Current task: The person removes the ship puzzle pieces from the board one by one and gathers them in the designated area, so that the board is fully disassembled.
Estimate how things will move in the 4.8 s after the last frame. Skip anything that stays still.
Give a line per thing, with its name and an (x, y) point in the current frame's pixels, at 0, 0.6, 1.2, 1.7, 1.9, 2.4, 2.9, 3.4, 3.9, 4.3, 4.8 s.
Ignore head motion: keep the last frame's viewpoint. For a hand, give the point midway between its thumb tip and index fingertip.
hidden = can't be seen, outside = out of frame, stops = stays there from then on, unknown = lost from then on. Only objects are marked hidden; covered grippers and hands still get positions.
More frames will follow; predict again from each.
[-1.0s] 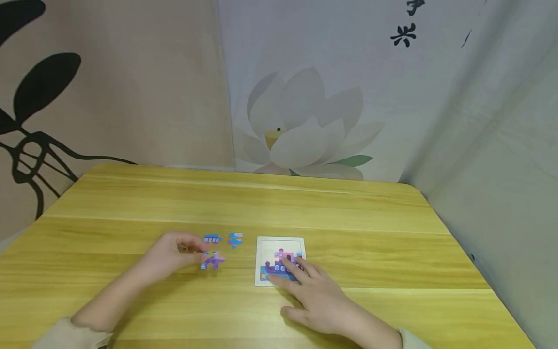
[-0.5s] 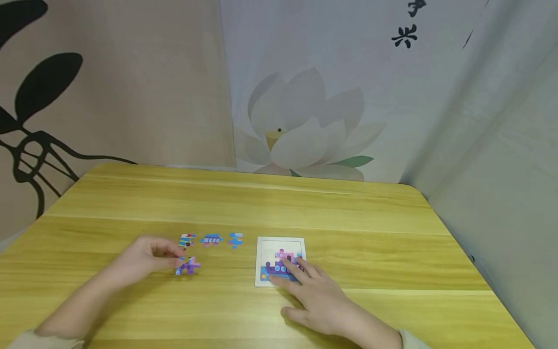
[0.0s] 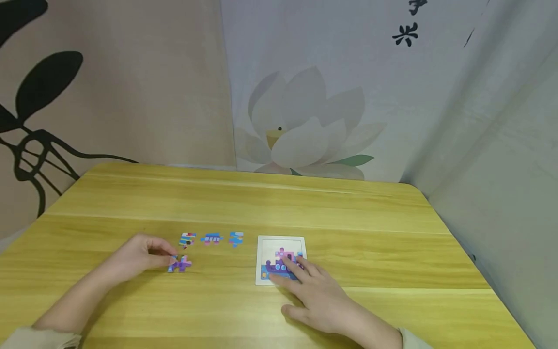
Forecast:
left hand: (173, 258) (173, 259) (174, 257) (188, 250) (198, 249) (225, 249) (249, 248) (271, 249) (278, 253) stops

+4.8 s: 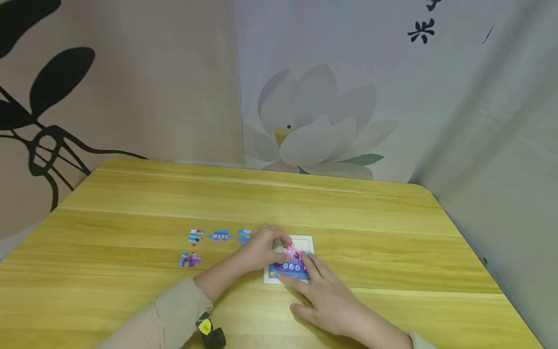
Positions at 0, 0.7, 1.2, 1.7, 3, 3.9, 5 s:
pink ship cabin puzzle piece: (291, 254) (290, 250) (280, 246) (264, 249) (216, 255) stops
left hand: (286, 253) (282, 244) (275, 238) (258, 239) (213, 248) (214, 250) (215, 252)

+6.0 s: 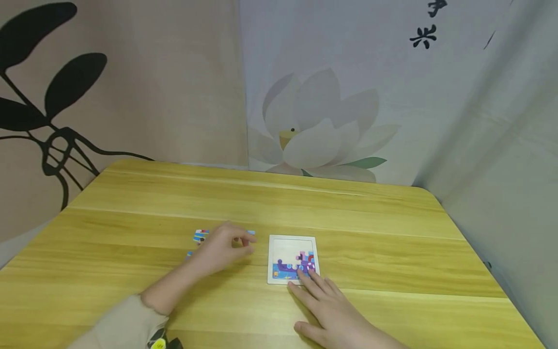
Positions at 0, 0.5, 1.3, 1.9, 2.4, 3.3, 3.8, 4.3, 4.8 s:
pink, red and blue puzzle piece: (306, 257) (306, 257) (306, 257) (307, 257) (307, 256) (299, 246) (276, 248) (253, 253) (247, 257)
left hand: (250, 247) (282, 248) (301, 257) (301, 259) (301, 257) (292, 243) (269, 245) (247, 251) (239, 255)

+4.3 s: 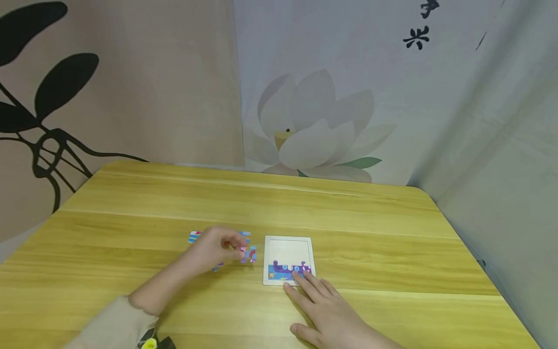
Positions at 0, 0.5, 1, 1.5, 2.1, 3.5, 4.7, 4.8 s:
ship bow corner puzzle piece: (275, 271) (275, 271) (275, 271) (275, 271) (275, 271) (275, 271) (218, 277) (212, 279)
left hand: (242, 252) (235, 256) (236, 258) (240, 257) (266, 264) (269, 263) (215, 269) (210, 270)

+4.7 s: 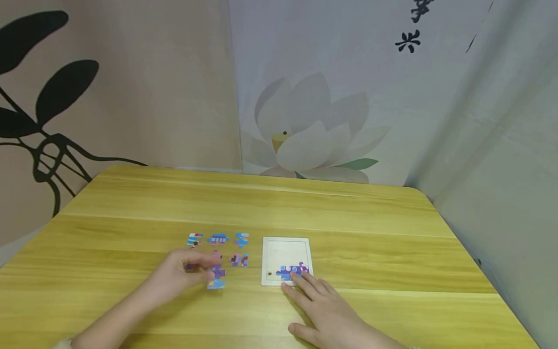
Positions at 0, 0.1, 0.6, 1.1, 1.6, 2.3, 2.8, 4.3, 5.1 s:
ship bow corner puzzle piece: (216, 277) (211, 279) (191, 283) (180, 285) stops
left hand: (213, 269) (209, 270) (189, 272) (180, 278) (178, 280) (178, 280) (187, 271) (272, 265) (280, 273)

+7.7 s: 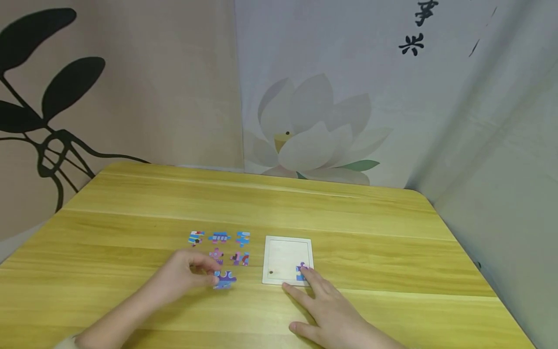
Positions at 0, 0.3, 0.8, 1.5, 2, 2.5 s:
ship hull puzzle piece with portholes: (225, 279) (215, 283) stops
left hand: (216, 275) (207, 278) (205, 281) stops

